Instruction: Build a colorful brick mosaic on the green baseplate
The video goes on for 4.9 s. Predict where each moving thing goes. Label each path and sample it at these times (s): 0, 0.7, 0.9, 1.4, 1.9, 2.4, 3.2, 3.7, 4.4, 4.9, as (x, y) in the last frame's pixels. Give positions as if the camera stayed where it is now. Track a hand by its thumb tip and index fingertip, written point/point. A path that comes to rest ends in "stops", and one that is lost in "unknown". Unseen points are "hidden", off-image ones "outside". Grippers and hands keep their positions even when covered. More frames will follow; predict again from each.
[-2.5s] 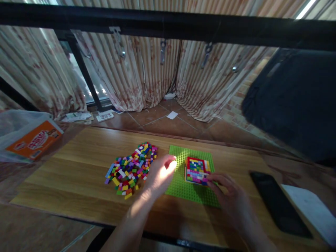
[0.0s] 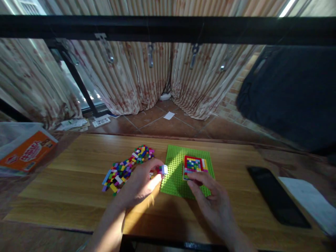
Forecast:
small teal brick: hidden (179, 185) (178, 185) (176, 187) (167, 173) (157, 173) (160, 171) (161, 170) (161, 170) (159, 171)
left hand: (162, 174)/(166, 170) (179, 190)/(184, 189) (179, 191)/(183, 189) (175, 193)/(180, 192) (166, 178)/(172, 173) (147, 168)/(152, 164) (161, 166)/(163, 175) (159, 164)/(159, 175) (149, 160)/(152, 168) (160, 166)/(160, 175)
right hand: (192, 183)/(187, 178) (180, 185)/(178, 181) (180, 185)/(178, 181) (179, 187)/(175, 183) (169, 175)/(167, 175) (158, 171)/(158, 168) (161, 172)/(159, 169) (162, 171)/(163, 167) (162, 171)/(163, 167) (160, 173)/(160, 167)

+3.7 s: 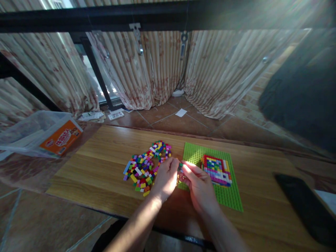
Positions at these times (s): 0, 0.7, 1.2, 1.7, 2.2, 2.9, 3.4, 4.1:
small light blue brick: hidden (181, 169) (181, 167) (181, 166) (179, 168) (178, 170) (175, 168) hidden
small teal brick: (181, 166) (181, 165) (180, 167) (177, 166) hidden hidden hidden (200, 180)
left hand: (179, 160)/(179, 170) (168, 154)/(171, 163) (181, 162)/(180, 170) (168, 158)/(170, 156) (179, 164)/(182, 167) (178, 163)/(174, 166) (172, 164)/(175, 160) (196, 172)/(192, 168)
right hand: (184, 167)/(182, 163) (183, 167)/(182, 163) (181, 169)/(180, 163) (179, 170)/(180, 162) (180, 172)/(179, 161) (179, 174)/(177, 170) (179, 173)/(177, 163) (204, 182)/(198, 180)

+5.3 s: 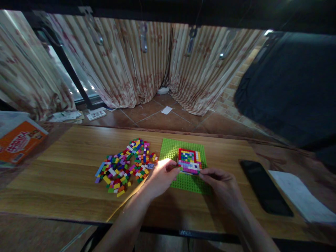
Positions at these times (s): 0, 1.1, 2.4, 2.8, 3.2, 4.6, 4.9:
green baseplate with brick mosaic: (183, 165) (194, 172) (190, 178) stops
long light blue brick: (100, 169) (100, 169) (100, 169) (104, 167) hidden (186, 158) (185, 160)
left hand: (180, 170)/(179, 173) (188, 180)/(189, 173) (155, 149)/(159, 143) (107, 168)/(103, 169) (105, 172)/(104, 173) (182, 161)/(191, 154) (180, 159)/(186, 156)
right hand: (200, 175)/(202, 173) (207, 155)/(200, 153) (200, 168)/(200, 172) (200, 163)/(202, 164) (200, 158)/(201, 161) (191, 159)/(184, 158) (190, 159)/(185, 162)

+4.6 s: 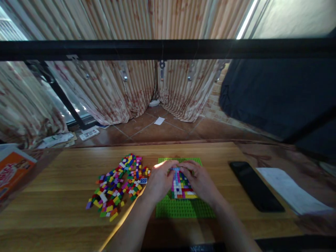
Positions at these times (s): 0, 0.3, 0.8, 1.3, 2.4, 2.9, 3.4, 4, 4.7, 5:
small light blue brick: (143, 181) (143, 181) (143, 181) (143, 181) (143, 181) (143, 181) (143, 181) (143, 181) (169, 174) (172, 173)
left hand: (174, 172)/(181, 164) (171, 170)/(177, 166) (171, 170)/(174, 165) (172, 170)/(173, 165) (171, 170)/(175, 169) (162, 166)/(165, 161) (134, 161)/(136, 162) (142, 185)/(147, 183) (168, 172)/(171, 169) (171, 171)/(173, 168)
right hand: (181, 168)/(176, 168) (181, 169)/(177, 173) (181, 170)/(177, 173) (181, 170)/(177, 173) (181, 170)/(176, 172) (186, 166)/(180, 165) (186, 170)/(183, 169) (187, 171)/(184, 169) (179, 176)/(178, 166) (173, 180)/(172, 170)

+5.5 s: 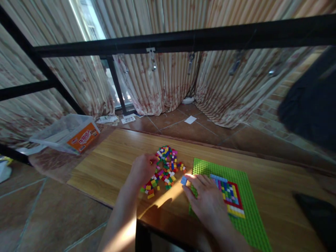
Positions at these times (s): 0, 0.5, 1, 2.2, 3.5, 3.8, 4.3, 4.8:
left hand: (155, 164)/(158, 162) (154, 171)/(159, 170) (156, 162)/(160, 161) (164, 165)/(166, 166) (211, 182)/(213, 173) (210, 183)/(213, 173) (210, 184)/(213, 174) (193, 168)/(198, 165)
right hand: (186, 185)/(184, 178) (182, 180)/(181, 176) (183, 180)/(181, 176) (183, 182)/(180, 178) (235, 182)/(228, 181) (233, 181)/(228, 180) (230, 181)/(225, 180) (260, 174)/(253, 175)

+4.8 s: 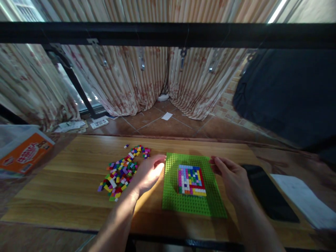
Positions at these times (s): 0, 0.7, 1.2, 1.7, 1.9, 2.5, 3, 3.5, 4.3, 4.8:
small light blue brick: hidden (151, 176) (153, 176) (176, 171) (202, 171) (200, 172) stops
left hand: (163, 164)/(168, 160) (143, 162)/(149, 163) (140, 155)/(145, 146) (156, 155)/(161, 148) (172, 165)/(176, 158) (177, 167)/(181, 162) (180, 169)/(184, 163) (181, 169)/(186, 164) stops
right hand: (215, 158)/(212, 159) (158, 180)/(150, 176) (156, 179)/(150, 176) (177, 175)/(173, 169) (204, 174)/(201, 170) (201, 175)/(200, 173) (200, 176)/(198, 166) (199, 175)/(196, 166) (199, 174)/(197, 166) (197, 168)/(195, 168)

